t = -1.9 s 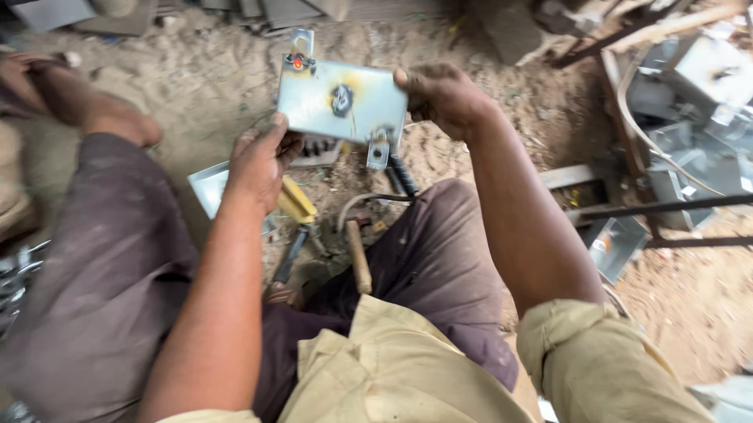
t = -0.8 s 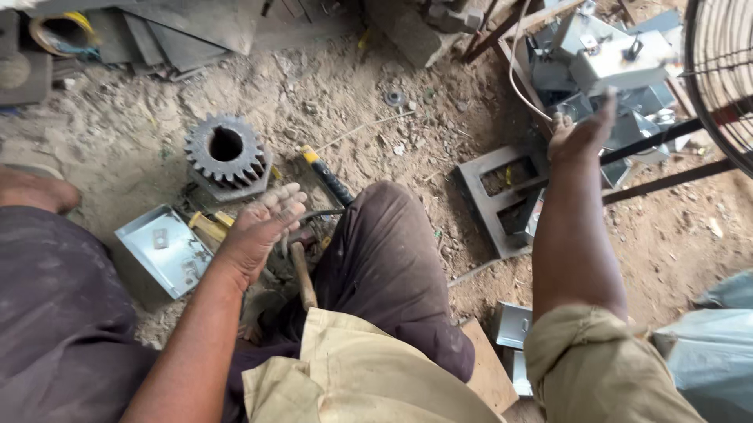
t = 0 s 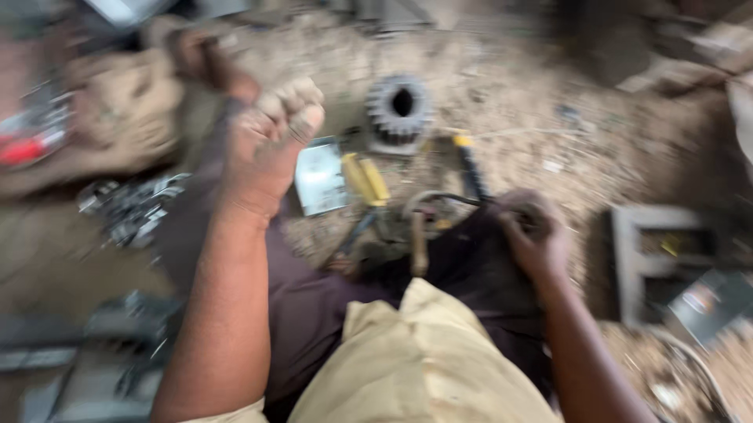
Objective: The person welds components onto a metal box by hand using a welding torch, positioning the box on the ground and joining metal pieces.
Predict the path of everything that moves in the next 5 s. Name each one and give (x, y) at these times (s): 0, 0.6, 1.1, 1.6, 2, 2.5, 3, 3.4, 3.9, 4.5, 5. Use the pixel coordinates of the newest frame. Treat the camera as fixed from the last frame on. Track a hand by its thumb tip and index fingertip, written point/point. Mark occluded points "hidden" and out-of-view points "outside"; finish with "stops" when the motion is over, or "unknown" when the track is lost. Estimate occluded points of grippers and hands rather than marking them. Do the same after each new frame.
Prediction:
metal box with a center lug: hidden (118, 301) (118, 301) (119, 300) (81, 261) (221, 186) (383, 172) (334, 155) (390, 89) (402, 88) (402, 87)
yellow and black welding electrode holder: (469, 166) (469, 166) (469, 166) (469, 166) (469, 166) (469, 166) (469, 166) (469, 166) (482, 125) (583, 245) (542, 260)
left hand: (316, 122)/(315, 109) (126, 318)/(99, 313) (202, 350)/(180, 336) (164, 308)/(150, 296) (97, 277)/(83, 278) (150, 157)/(170, 158) (365, 223)/(362, 197) (341, 195)/(316, 176) (398, 138)/(378, 116) (412, 131)/(384, 112) (410, 133)/(383, 105)
right hand: (504, 217)/(511, 209) (475, 202)/(489, 194) (475, 198)/(489, 190) (473, 199)/(487, 191) (477, 198)/(491, 192) (359, 203)/(371, 133) (415, 163)/(374, 164) (457, 132)/(496, 128) (474, 163)/(486, 148) (530, 268)/(577, 226) (481, 287)/(533, 259)

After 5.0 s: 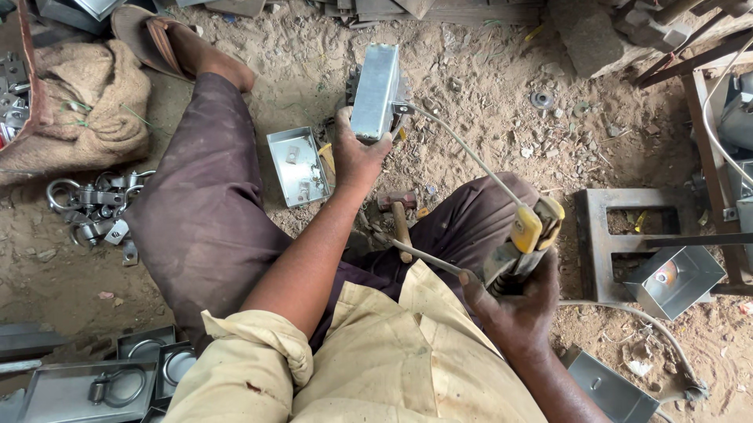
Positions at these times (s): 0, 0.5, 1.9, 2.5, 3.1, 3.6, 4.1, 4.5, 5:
yellow and black welding electrode holder: (520, 247) (514, 242) (510, 237) (508, 236) (530, 232) (510, 231) (511, 230) (512, 228) (534, 237)
right hand: (466, 280)/(514, 248) (460, 275)/(506, 237) (459, 270)/(506, 233) (458, 270)/(506, 231) (469, 266)/(523, 230) (459, 267)/(507, 228) (458, 266)/(506, 232) (458, 265)/(508, 228) (471, 261)/(531, 228)

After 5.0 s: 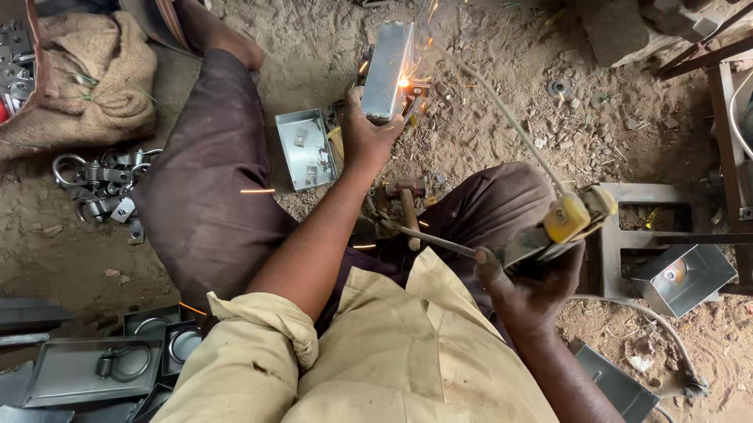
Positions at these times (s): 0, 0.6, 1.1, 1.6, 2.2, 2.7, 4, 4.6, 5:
metal box with a center lug: (387, 71) (375, 55) (374, 54) (372, 56) (379, 55) (377, 56) (379, 51) (381, 55) (383, 58)
yellow and black welding electrode holder: (553, 234) (529, 222) (510, 211) (511, 212) (540, 203) (433, 226) (521, 209) (521, 205) (527, 202)
left hand: (399, 115)/(375, 92) (368, 6)/(366, 20) (357, 7)/(358, 19) (359, 6)/(358, 25) (369, 5)/(368, 20) (377, 9)/(370, 21) (379, 5)/(372, 18) (371, 11)/(364, 24) (378, 5)/(366, 18)
right hand: (483, 255)/(547, 223) (469, 247)/(530, 211) (451, 239)/(513, 186) (450, 240)/(508, 193) (483, 225)/(529, 181) (444, 242)/(471, 204) (463, 241)/(513, 209) (459, 237)/(506, 214) (465, 235)/(511, 208)

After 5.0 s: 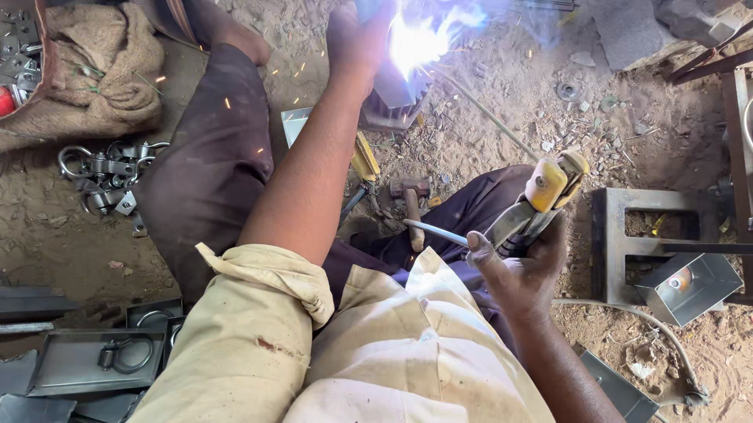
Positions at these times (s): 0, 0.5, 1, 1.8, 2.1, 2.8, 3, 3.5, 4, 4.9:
metal box with a center lug: (394, 56) (358, 72) (344, 82) (343, 79) (343, 77) (352, 72) stops
yellow and black welding electrode holder: (538, 206) (542, 202) (489, 169) (487, 163) (484, 162) (476, 180) stops
left hand: (392, 3)/(378, 16) (307, 45)/(321, 48) (289, 77)/(308, 72) (287, 73)/(306, 71) (288, 72)/(305, 70) (291, 72)/(312, 69) stops
right hand: (475, 237)/(521, 211) (481, 233)/(536, 188) (443, 207)/(476, 173) (441, 203)/(474, 163) (438, 204)/(473, 164) (432, 222)/(472, 184) (428, 223)/(466, 183) stops

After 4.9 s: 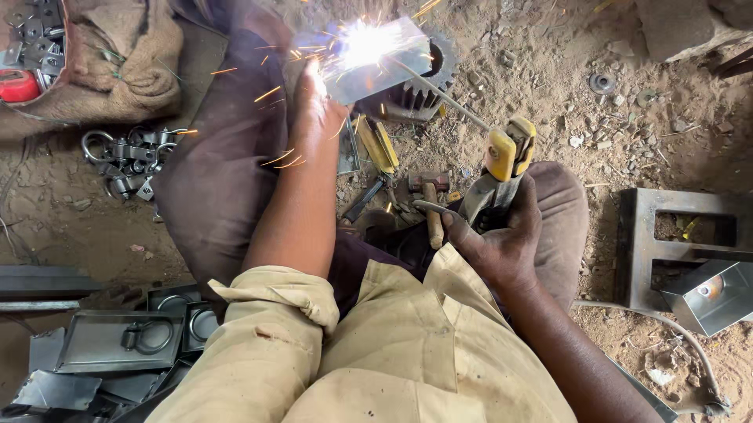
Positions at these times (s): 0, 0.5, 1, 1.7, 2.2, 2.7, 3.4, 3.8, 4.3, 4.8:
yellow and black welding electrode holder: (497, 175) (512, 176) (518, 186) (519, 179) (539, 177) (520, 185) (526, 174) (550, 173) (520, 176) (519, 178)
left hand: (311, 56)/(332, 55) (311, 53)/(326, 57) (314, 38)/(333, 44) (313, 34)/(328, 44) (314, 33)/(328, 42) (313, 36)/(329, 45) stops
right hand: (448, 218)/(488, 178) (452, 216)/(497, 179) (461, 222)/(509, 187) (462, 217)/(510, 181) (497, 204)/(530, 159) (462, 223)/(509, 186) (466, 211)/(516, 167) (489, 203)/(547, 157) (464, 218)/(512, 182) (461, 220)/(508, 187)

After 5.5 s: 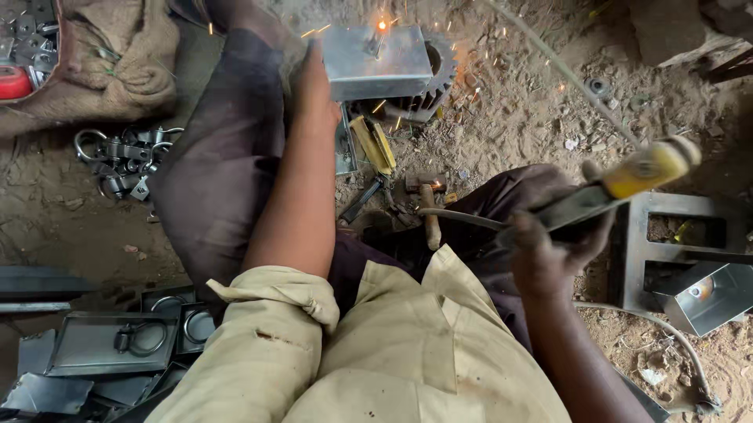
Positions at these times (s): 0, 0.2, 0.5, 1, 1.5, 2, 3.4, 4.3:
metal box with a center lug: (375, 62) (377, 64) (406, 51) (426, 55) stops
yellow and black welding electrode holder: (598, 195) (621, 206) (611, 216) (605, 209) (599, 202) (597, 198) (602, 206) (578, 222)
small metal tab with a hole: hidden hidden hidden hidden hidden hidden (393, 110) (446, 84)
left hand: (314, 35)/(324, 40) (328, 34)/(330, 43) (361, 27)/(354, 29) (372, 27)/(369, 34) (327, 153)/(330, 149) (325, 163)/(325, 158) (411, 119)/(400, 119) (444, 93)/(441, 94)
right hand: (517, 213)/(578, 168) (570, 219)/(611, 184) (582, 219)/(601, 195) (580, 214)/(594, 191) (578, 206)/(589, 184) (577, 203)/(587, 182) (580, 212)/(590, 186) (524, 236)/(567, 211)

